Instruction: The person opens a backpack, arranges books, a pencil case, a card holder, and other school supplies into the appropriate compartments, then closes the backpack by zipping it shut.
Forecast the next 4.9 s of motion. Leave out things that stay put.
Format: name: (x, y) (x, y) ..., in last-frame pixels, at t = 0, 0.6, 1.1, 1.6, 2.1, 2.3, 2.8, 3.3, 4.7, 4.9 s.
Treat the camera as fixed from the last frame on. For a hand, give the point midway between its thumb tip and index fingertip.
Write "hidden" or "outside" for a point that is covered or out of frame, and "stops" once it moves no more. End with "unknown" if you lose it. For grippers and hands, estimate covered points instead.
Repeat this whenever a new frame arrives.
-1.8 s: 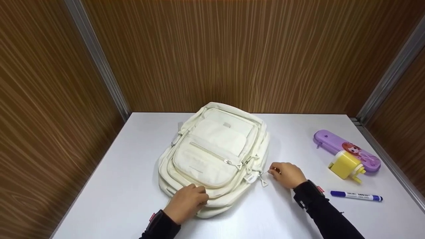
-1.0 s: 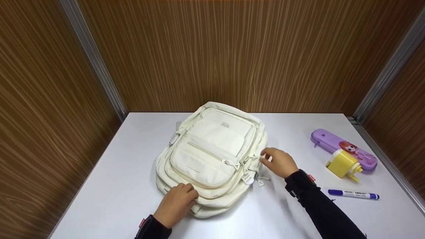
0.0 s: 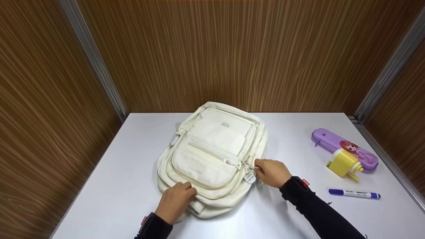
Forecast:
cream backpack: (212, 158) (216, 158) (220, 159) (225, 159) (225, 158) (225, 158) (225, 158) (229, 157) (239, 154) (238, 155)
left hand: (199, 194) (211, 194) (222, 192) (237, 189) (231, 201) (215, 200) (205, 200) (217, 201) (245, 197) (234, 197)
right hand: (261, 169) (255, 183) (262, 189) (266, 196) (268, 193) (273, 188) (279, 184) (279, 185) (252, 203) (257, 202)

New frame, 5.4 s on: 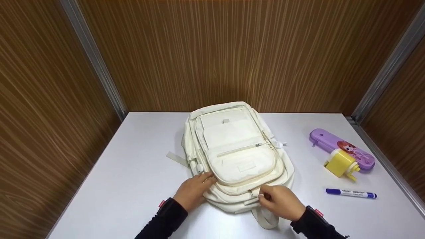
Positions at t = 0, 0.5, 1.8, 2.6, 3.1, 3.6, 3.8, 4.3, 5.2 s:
left hand: (216, 186) (223, 189) (248, 192) (209, 167) (209, 169) (215, 173) (217, 175) (220, 179) (222, 181)
right hand: (265, 196) (270, 194) (259, 199) (268, 198) (268, 198) (263, 196) (261, 194) (268, 200) (250, 192)

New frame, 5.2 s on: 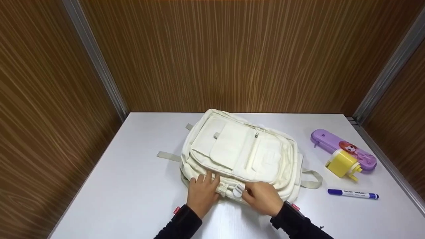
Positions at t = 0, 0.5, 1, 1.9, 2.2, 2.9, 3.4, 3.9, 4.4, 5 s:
left hand: (223, 182) (225, 183) (230, 185) (247, 187) (241, 184) (216, 171) (239, 178) (254, 190) (235, 185) (221, 180)
right hand: (251, 192) (234, 184) (253, 168) (270, 161) (268, 164) (251, 176) (268, 159) (284, 157) (281, 167) (275, 175)

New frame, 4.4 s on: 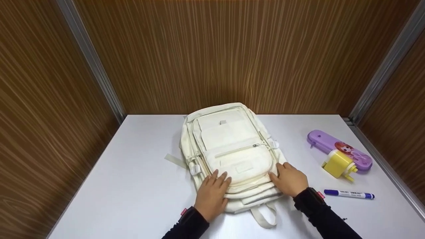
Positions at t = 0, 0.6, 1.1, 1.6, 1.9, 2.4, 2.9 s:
yellow crank pencil sharpener: (339, 165) (339, 165) (339, 165) (334, 163) (335, 163) (329, 164) hidden
left hand: (232, 186) (217, 181) (229, 182) (231, 186) (230, 185) (231, 180) unknown
right hand: (277, 167) (271, 176) (317, 150) (342, 159) (342, 161) (335, 161) unknown

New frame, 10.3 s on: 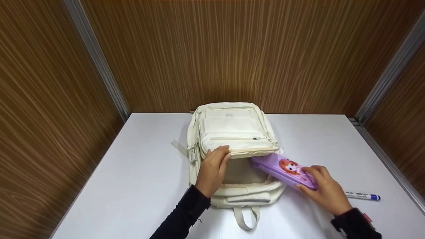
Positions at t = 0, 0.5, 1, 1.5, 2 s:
purple cartoon pencil case: (284, 170) (266, 163) (258, 165) (250, 161) hidden
right hand: (304, 176) (278, 164) (265, 164) (251, 153) unknown

